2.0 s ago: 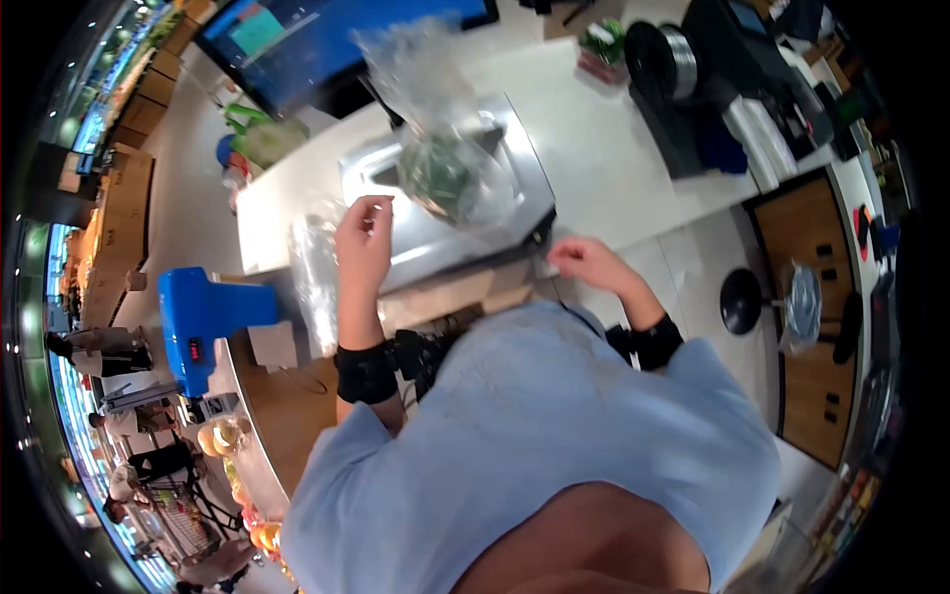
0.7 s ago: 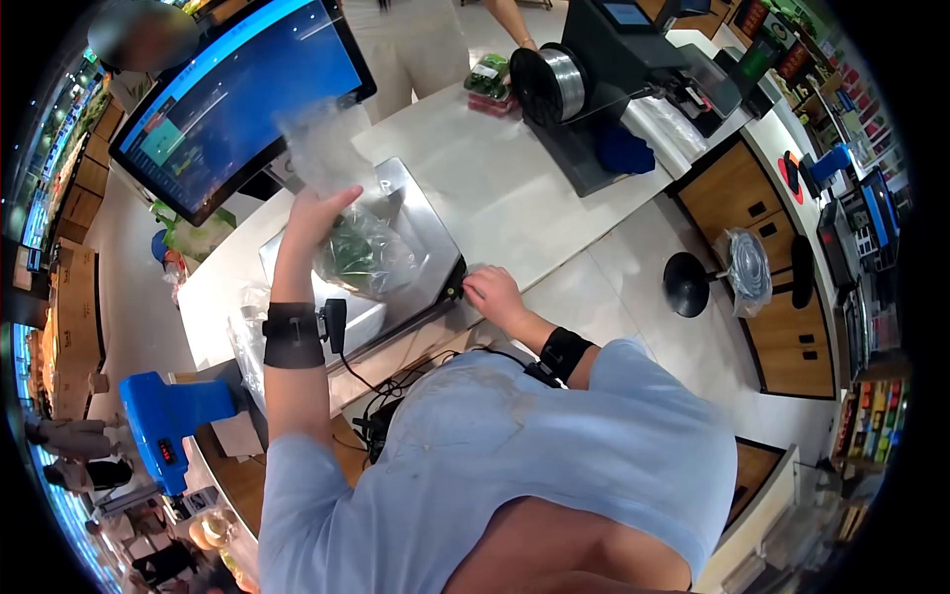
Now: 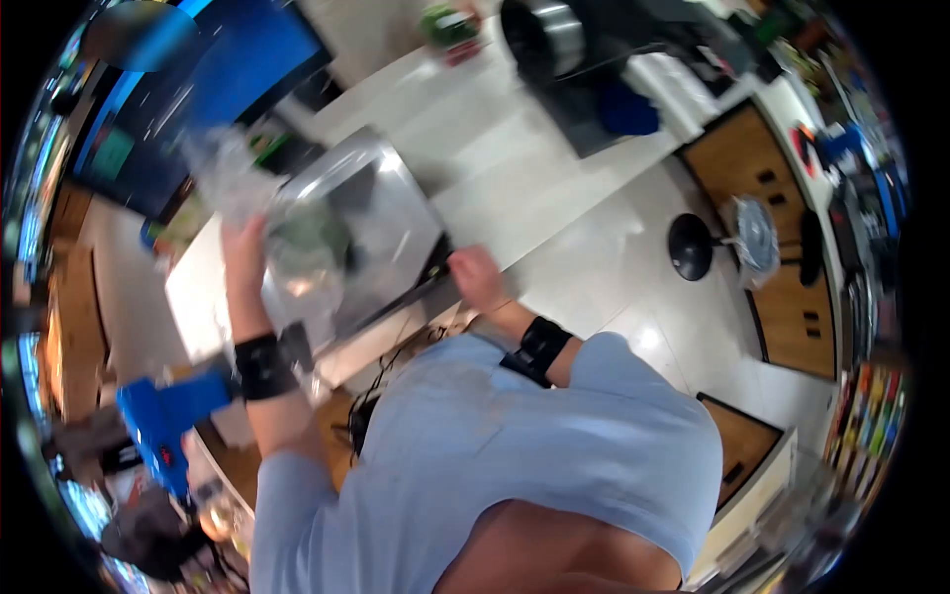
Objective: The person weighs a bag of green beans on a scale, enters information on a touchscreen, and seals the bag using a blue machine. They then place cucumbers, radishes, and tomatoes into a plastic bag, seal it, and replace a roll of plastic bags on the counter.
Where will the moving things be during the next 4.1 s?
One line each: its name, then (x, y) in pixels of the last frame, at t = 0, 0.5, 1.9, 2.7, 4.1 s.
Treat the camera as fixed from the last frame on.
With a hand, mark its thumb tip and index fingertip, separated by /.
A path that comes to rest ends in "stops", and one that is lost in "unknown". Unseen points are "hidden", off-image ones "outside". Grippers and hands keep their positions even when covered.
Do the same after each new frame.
clear bag of green vegetables: (289, 230) (253, 259) (271, 511) (219, 503) (185, 326)
left hand: (258, 207)/(251, 191) (181, 264)/(202, 256) (207, 495)/(211, 491) (179, 510)/(178, 518) (249, 407)/(239, 408)
right hand: (454, 261)/(454, 257) (387, 190)/(387, 176) (234, 518)/(237, 515) (202, 498)/(201, 492) (152, 308)/(162, 303)

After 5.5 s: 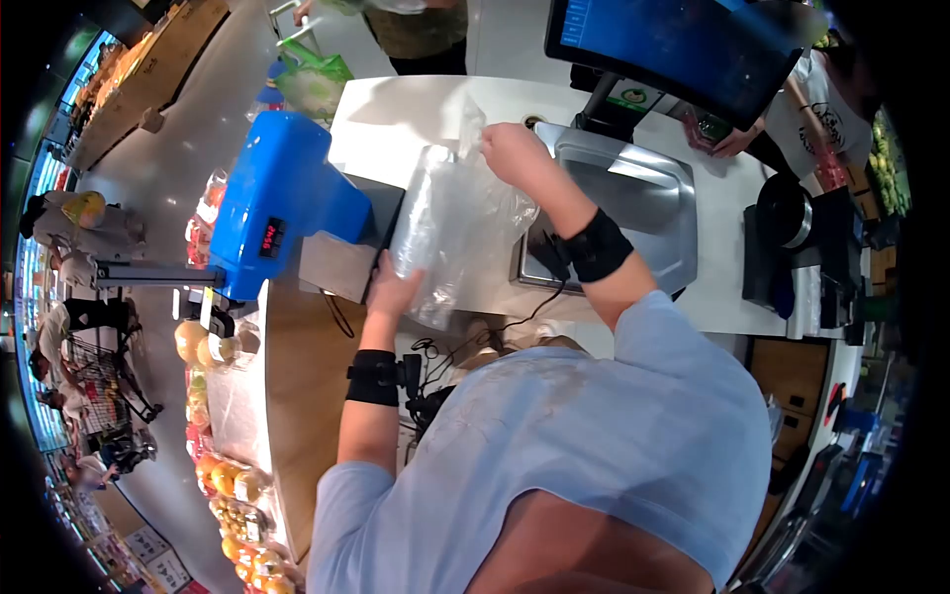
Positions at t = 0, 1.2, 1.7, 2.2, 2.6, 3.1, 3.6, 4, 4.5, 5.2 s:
roll of clear plastic bags: (426, 226) (473, 215) stops
clear plastic produce bag: (493, 200) (730, 324) (741, 315) (755, 293) (738, 298) (749, 286) (741, 274) (737, 277) (739, 309) (727, 305)
clear pack of cucumbers: (726, 120) (726, 120) (726, 120) (726, 120) (726, 120) (726, 120) (726, 120) (726, 120) (726, 120) (714, 207)
left hand: (419, 268)/(381, 245) (733, 274)/(730, 281) (750, 250)/(748, 257) (772, 310)/(788, 305) (723, 265)/(742, 243) (741, 249)/(749, 221) (731, 236)/(726, 210) (732, 238)/(723, 197) (721, 273)/(710, 239) (742, 282)/(716, 244)
right hand: (491, 146)/(493, 148) (750, 315)/(747, 310) (729, 299)/(725, 290) (724, 318)/(741, 274) (763, 297)/(763, 279) (771, 287)/(780, 293) (781, 263)/(777, 270) (795, 241)/(779, 248) (779, 295)/(780, 295) (766, 275)/(785, 264)

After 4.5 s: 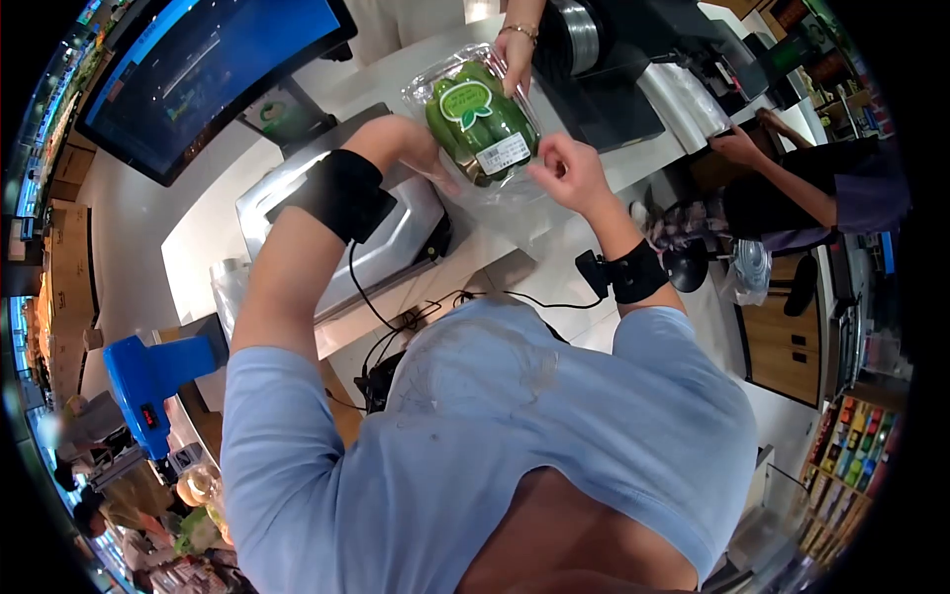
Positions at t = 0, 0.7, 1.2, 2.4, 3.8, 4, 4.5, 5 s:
clear plastic produce bag: (505, 208) (489, 214) (486, 176) (405, 174) (473, 168) (477, 177) (489, 201) (477, 200)
clear pack of cucumbers: (478, 119) (470, 105) (469, 114) (458, 173) (605, 141) (600, 132) (618, 138) (592, 138)
left hand: (448, 190)/(433, 158) (467, 184)/(436, 159) (451, 132)/(434, 125) (403, 188)/(406, 93) (412, 158)/(420, 92) (422, 161)/(422, 112) (427, 175)/(417, 125) (426, 166)/(431, 138)
right hand: (540, 151)/(550, 148) (494, 148)/(527, 107) (510, 145)/(529, 128) (474, 205)/(504, 133) (602, 175)/(592, 99) (596, 150)/(593, 92) (621, 154)/(593, 103) (548, 177)/(547, 108)

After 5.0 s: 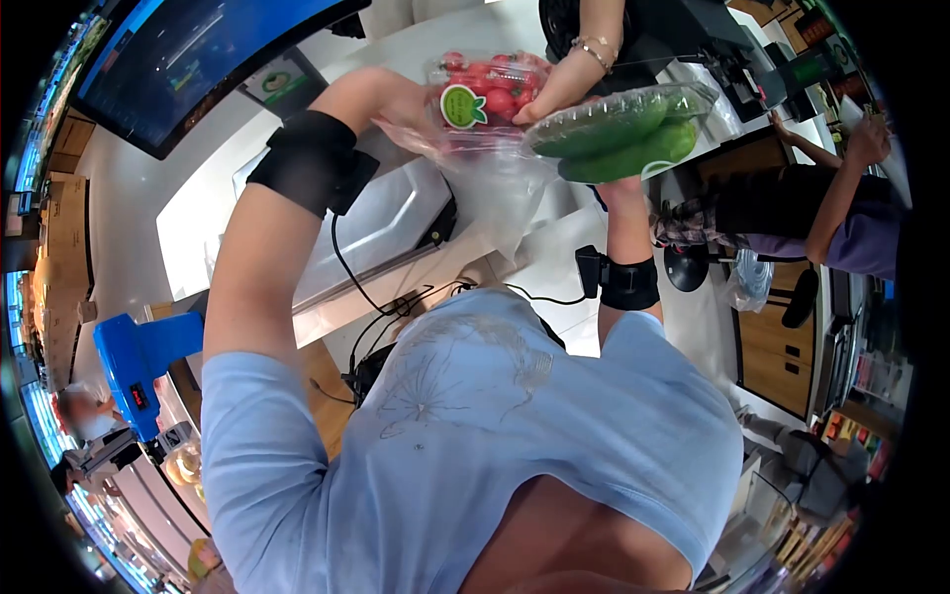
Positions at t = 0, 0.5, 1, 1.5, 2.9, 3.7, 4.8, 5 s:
clear plastic produce bag: (490, 186) (499, 156) (530, 135) (511, 162) outside stops
clear pack of cucumbers: (620, 132) (615, 127) (615, 73) (500, 115) outside hidden hidden hidden
left hand: (438, 146)/(443, 117) (468, 147)/(461, 95) (461, 119)/(460, 122) (439, 120)/(434, 122) (402, 326)/(395, 323) (363, 327)/(371, 318) (335, 320)/(355, 326) (322, 325)/(341, 332)
right hand: (569, 167)/(572, 95) (601, 144)/(602, 103) (599, 117)/(653, 62) (536, 125)/(509, 77) (463, 289)/(474, 285) (372, 312)/(366, 307) (364, 344)/(348, 333) (348, 346)/(332, 331)

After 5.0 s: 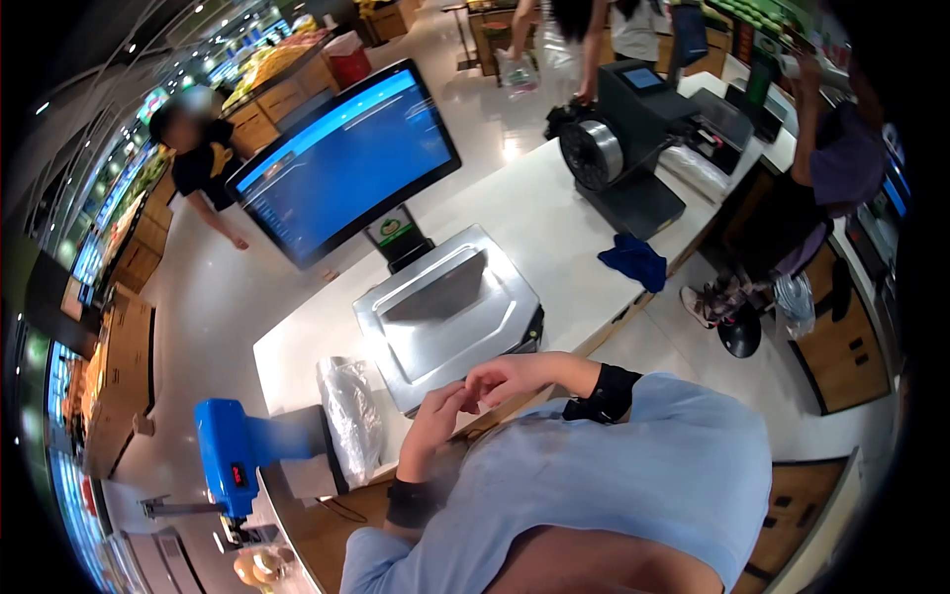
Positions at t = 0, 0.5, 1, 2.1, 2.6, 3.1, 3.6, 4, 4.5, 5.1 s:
roll of clear plastic bags: (349, 417) (349, 417) (349, 417) (373, 406) (345, 416) (369, 421) (381, 418) (387, 408) (354, 428) (372, 440)
clear plastic produce bag: hidden hidden hidden hidden hidden (382, 407) (416, 439) (438, 458) (403, 472) (419, 461)
left hand: (464, 387)/(477, 395) (428, 389)/(443, 395) (426, 416)/(438, 415) (355, 428)/(344, 425) (346, 442)/(332, 434) (368, 417)/(366, 417) (360, 400)/(376, 402) (380, 397)/(388, 401) (361, 425)/(342, 427) (353, 389)/(338, 372)
right hand: (487, 400)/(471, 393) (466, 403)/(437, 394) (470, 416)/(435, 415) (364, 417)/(387, 411) (355, 422)/(357, 411) (382, 373)/(389, 357) (416, 431)/(432, 426) (395, 440)/(408, 443) (373, 455)/(384, 440) (378, 422)/(378, 417)

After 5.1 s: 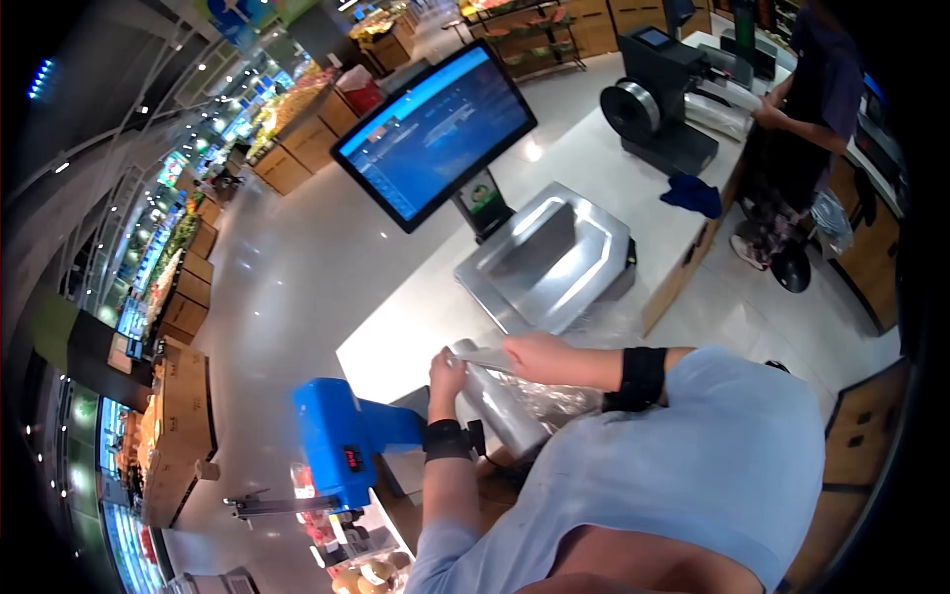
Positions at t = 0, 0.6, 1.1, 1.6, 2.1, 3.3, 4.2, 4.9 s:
roll of clear plastic bags: (497, 398) (513, 385) (512, 392) (515, 407) (520, 400) (494, 443) (458, 489) (474, 437)
clear plastic produce bag: (564, 389) (554, 388) (560, 364) (561, 374) (576, 371) (448, 400) (474, 378) (474, 378)
left hand: (465, 357)/(444, 344) (478, 340)/(464, 345) (480, 346)/(464, 346) (467, 360)/(462, 370) (482, 345)/(477, 352) (454, 433)/(438, 439) (429, 498)/(402, 507) (377, 382)/(352, 396)
right hand: (517, 357)/(515, 353) (536, 343)/(541, 335) (582, 313)/(600, 316) (577, 333)/(598, 334) (608, 334)/(618, 341) (452, 273)/(454, 273) (449, 422)/(436, 409) (470, 431)/(440, 418)

